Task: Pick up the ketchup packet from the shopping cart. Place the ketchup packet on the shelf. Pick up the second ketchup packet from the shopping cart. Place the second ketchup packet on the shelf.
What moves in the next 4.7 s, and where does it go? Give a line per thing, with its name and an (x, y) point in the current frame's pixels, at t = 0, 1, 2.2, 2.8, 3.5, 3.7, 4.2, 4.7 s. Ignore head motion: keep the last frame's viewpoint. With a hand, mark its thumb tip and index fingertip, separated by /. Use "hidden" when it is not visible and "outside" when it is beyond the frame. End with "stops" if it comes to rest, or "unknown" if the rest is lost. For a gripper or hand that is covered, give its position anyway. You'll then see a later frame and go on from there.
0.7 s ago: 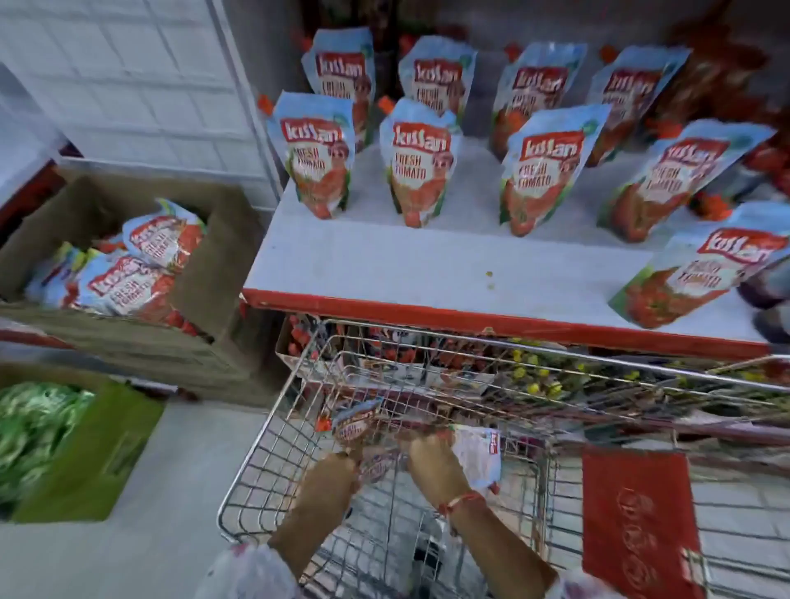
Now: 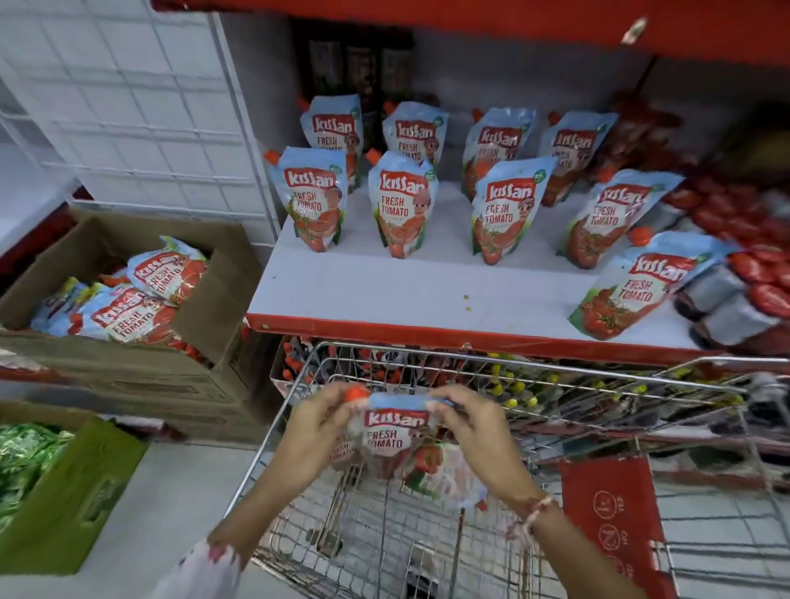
Kissan tomato ketchup pouch: (393, 435) (517, 279) (525, 283) stops
Kissan tomato ketchup pouch: (344, 448) hidden (347, 440) (352, 433) (385, 263) (389, 270) (397, 274) (401, 268)
left hand: (361, 402)/(370, 402) (506, 238)/(503, 239) (327, 453)/(331, 425) (323, 415)/(327, 406) (352, 222)/(356, 212) (360, 236)/(363, 226) (368, 238)/(364, 225) (404, 348)/(407, 337)
right hand: (430, 401)/(422, 401) (568, 236)/(564, 231) (386, 419)/(373, 400) (382, 418)/(374, 399) (438, 217)/(433, 219) (439, 229)/(435, 231) (439, 230)/(439, 224) (458, 356)/(453, 344)

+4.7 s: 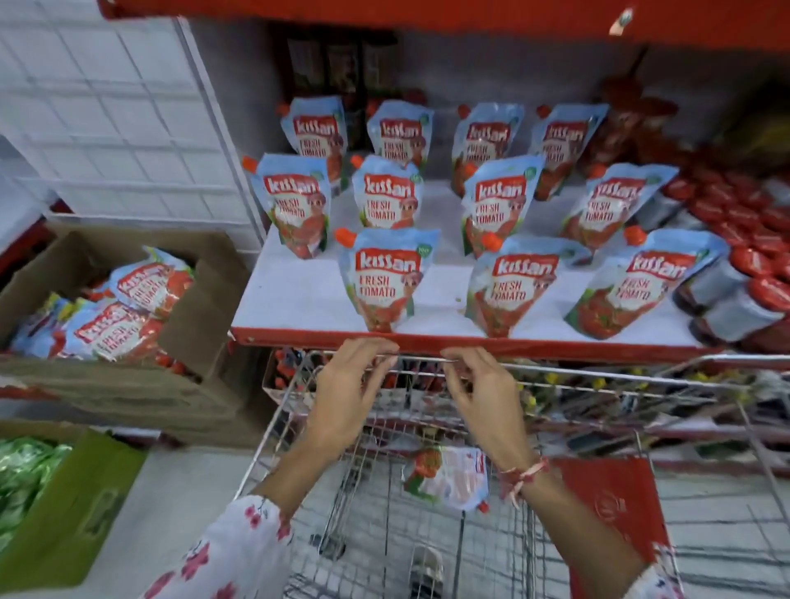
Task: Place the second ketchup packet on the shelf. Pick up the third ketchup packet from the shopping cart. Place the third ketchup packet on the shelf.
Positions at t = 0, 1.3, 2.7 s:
Kissan tomato ketchup pouch: (448, 477) (442, 447) (214, 265)
left hand: (392, 359)/(395, 347) (434, 463)/(441, 450) (234, 253)/(223, 244)
right hand: (449, 364)/(444, 352) (446, 459)/(445, 467) (289, 244)/(288, 233)

